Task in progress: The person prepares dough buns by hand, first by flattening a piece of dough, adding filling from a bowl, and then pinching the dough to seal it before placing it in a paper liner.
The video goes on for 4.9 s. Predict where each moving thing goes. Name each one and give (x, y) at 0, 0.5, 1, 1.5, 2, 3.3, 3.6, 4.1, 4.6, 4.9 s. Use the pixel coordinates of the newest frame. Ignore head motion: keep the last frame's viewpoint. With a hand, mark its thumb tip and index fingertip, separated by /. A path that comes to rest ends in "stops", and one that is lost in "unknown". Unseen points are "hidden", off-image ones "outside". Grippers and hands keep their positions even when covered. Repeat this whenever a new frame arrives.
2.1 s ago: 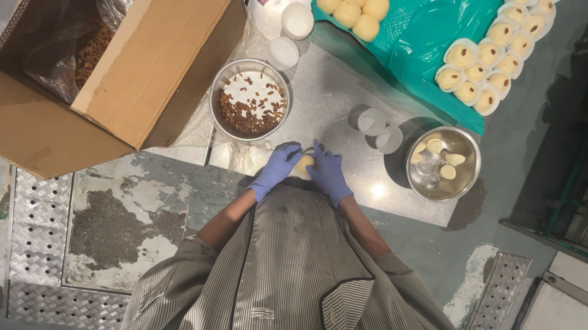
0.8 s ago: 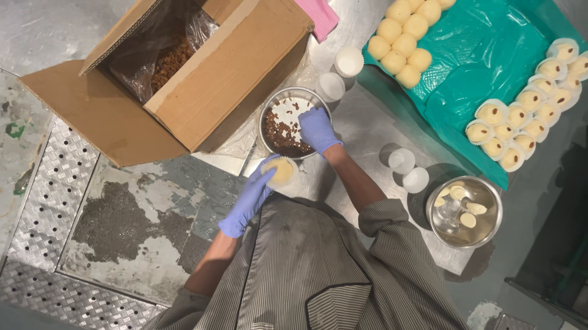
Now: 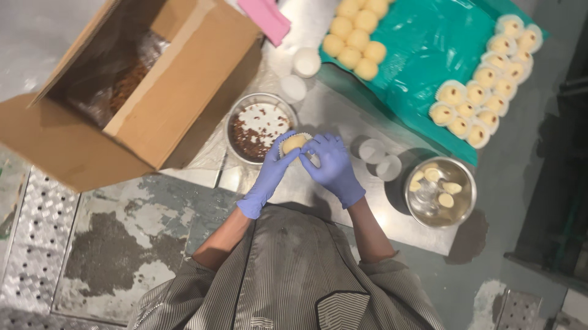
dough bun in white paper liner: (294, 144) (386, 178) (478, 93) (464, 83) stops
pale yellow dough ball: (374, 52) (374, 52) (374, 52) (374, 52) (380, 69) (320, 171) (317, 172) (317, 165) (318, 163) (326, 156)
left hand: (296, 151)/(294, 136) (381, 183)/(381, 168) (381, 149)/(384, 149) (359, 157)/(365, 158) (337, 176)/(339, 161) (314, 190)/(316, 163) (318, 185)/(321, 151) (304, 197)/(307, 167) (309, 193)/(314, 175) (322, 158)/(323, 149)
right hand: (303, 155)/(307, 152) (376, 194)/(415, 160) (463, 101)/(483, 83) (418, 72)/(427, 58) (371, 71)/(385, 67) (320, 191)/(328, 173) (312, 181)/(322, 157) (320, 185)/(327, 168) (319, 187)/(318, 186) (325, 160)/(330, 153)

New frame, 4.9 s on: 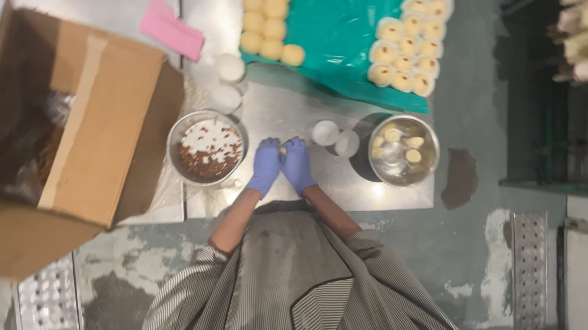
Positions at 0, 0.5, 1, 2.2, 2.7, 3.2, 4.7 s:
pale yellow dough ball: (282, 150) (289, 170) (282, 181) (262, 174) (201, 217) (192, 208) (229, 167)
pale slice of filling: (377, 153) (377, 153) (377, 153) hidden (210, 212) (205, 202) (245, 161)
left hand: (280, 153)/(277, 144) (290, 174)/(283, 159) (279, 176)/(283, 172) (262, 177)/(266, 163) (198, 218)/(198, 204) (189, 210)/(189, 193) (216, 161)/(226, 150)
right hand: (281, 154)/(284, 147) (293, 176)/(294, 167) (380, 158)/(388, 161) (268, 189)/(268, 177) (214, 184)/(217, 180) (218, 156)/(216, 155) (231, 158)/(230, 149)

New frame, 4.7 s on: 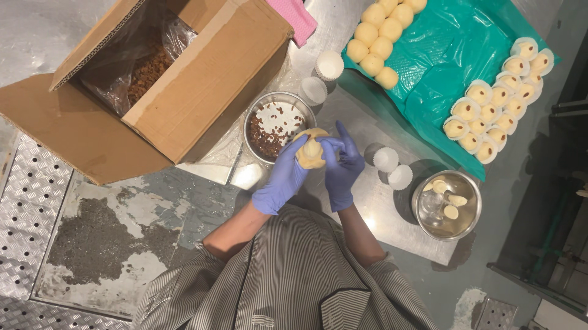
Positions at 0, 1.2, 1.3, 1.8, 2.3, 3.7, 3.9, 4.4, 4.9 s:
pale yellow dough ball: (311, 148) (320, 144) (320, 142) (323, 147) (327, 148) (343, 175) (346, 176) (357, 183) (354, 172)
pale slice of filling: (312, 148) hidden hidden (326, 148) (326, 149) hidden hidden hidden (346, 172)
left hand: (302, 138)/(311, 132) (298, 137)/(318, 134) (299, 139)/(317, 135) (305, 145)/(319, 133) (315, 159)/(324, 133) (351, 172)/(356, 159) (355, 174)/(360, 162) (367, 182)/(376, 174) (355, 170)/(365, 155)
right hand: (323, 142)/(326, 133) (310, 152)/(317, 144) (308, 153)/(310, 146) (315, 157)/(334, 136) (331, 160)/(352, 138) (332, 191)/(359, 171) (338, 190)/(360, 172) (350, 193)/(371, 180) (356, 188)/(370, 180)

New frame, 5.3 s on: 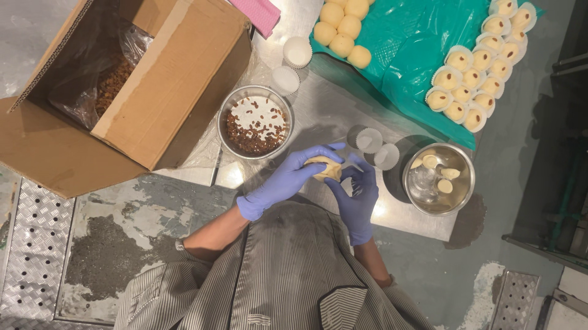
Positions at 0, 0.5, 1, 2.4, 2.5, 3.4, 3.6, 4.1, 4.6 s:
pale yellow dough ball: (325, 169) (327, 170) (317, 170) (320, 164) (321, 165) (317, 174) (316, 178) (330, 179) (328, 178)
left hand: (324, 168)/(339, 162) (321, 166)/(349, 144) (322, 169)/(343, 152) (326, 168)/(330, 118) (324, 168)/(328, 119) (313, 172)/(329, 155) (314, 174)/(331, 157) (321, 198)/(331, 167) (318, 196)/(328, 180)
right hand: (327, 180)/(341, 169) (322, 179)/(343, 162) (316, 183)/(329, 164) (315, 179)/(329, 158) (317, 178)/(327, 161) (322, 186)/(326, 173) (321, 187)/(326, 179) (347, 187)/(354, 180) (329, 188)/(339, 177)

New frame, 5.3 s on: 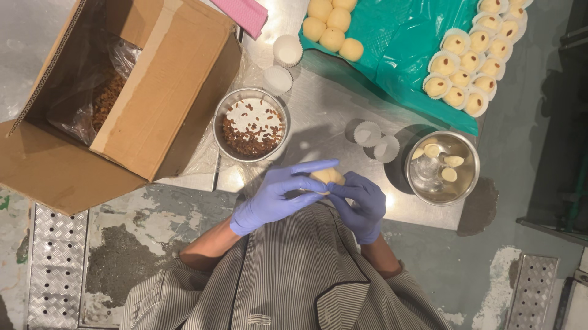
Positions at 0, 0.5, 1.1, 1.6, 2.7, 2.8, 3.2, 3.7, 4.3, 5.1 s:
pale yellow dough ball: (326, 179) (328, 184) (325, 177) (325, 175) (315, 204) (314, 207) (339, 192) (364, 178) (388, 164) (359, 138)
left hand: (320, 196)/(323, 187) (319, 199)/(323, 184) (322, 195)/(325, 186) (318, 181)/(307, 130) (297, 171)/(313, 145) (313, 186)/(328, 159) (320, 159)/(346, 147) (341, 151)/(368, 147) (383, 164)/(372, 136) (340, 139)/(337, 129)
right hand: (325, 192)/(335, 183) (332, 194)/(341, 184) (330, 189)/(339, 184) (319, 186)/(328, 160) (293, 207)/(289, 175) (304, 196)/(303, 159) (333, 200)/(330, 165) (355, 197)/(353, 173) (406, 153)/(396, 139) (354, 145)/(361, 125)

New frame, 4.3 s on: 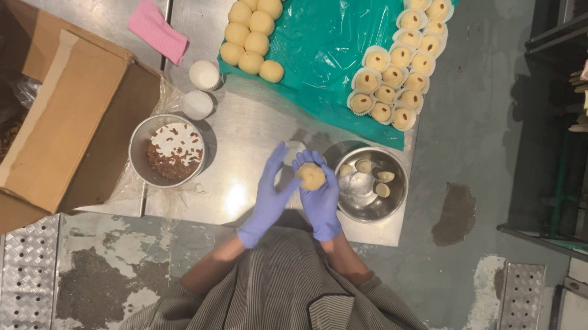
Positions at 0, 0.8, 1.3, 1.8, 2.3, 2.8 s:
pale yellow dough ball: (311, 176) (297, 150) (283, 150) (213, 207) (188, 204) (180, 170)
white paper liner: (294, 152) (294, 152) (275, 151) (195, 209) (164, 211) (152, 175)
left hand: (295, 178)/(286, 151) (282, 153)/(279, 143) (290, 153)/(287, 144) (214, 206)/(213, 193) (179, 204)/(186, 192) (157, 174)/(172, 164)
right hand: (326, 163)/(316, 151) (293, 157)/(297, 138) (282, 167)/(284, 138) (195, 159)/(192, 150) (196, 147)/(194, 146) (179, 159)/(176, 155)

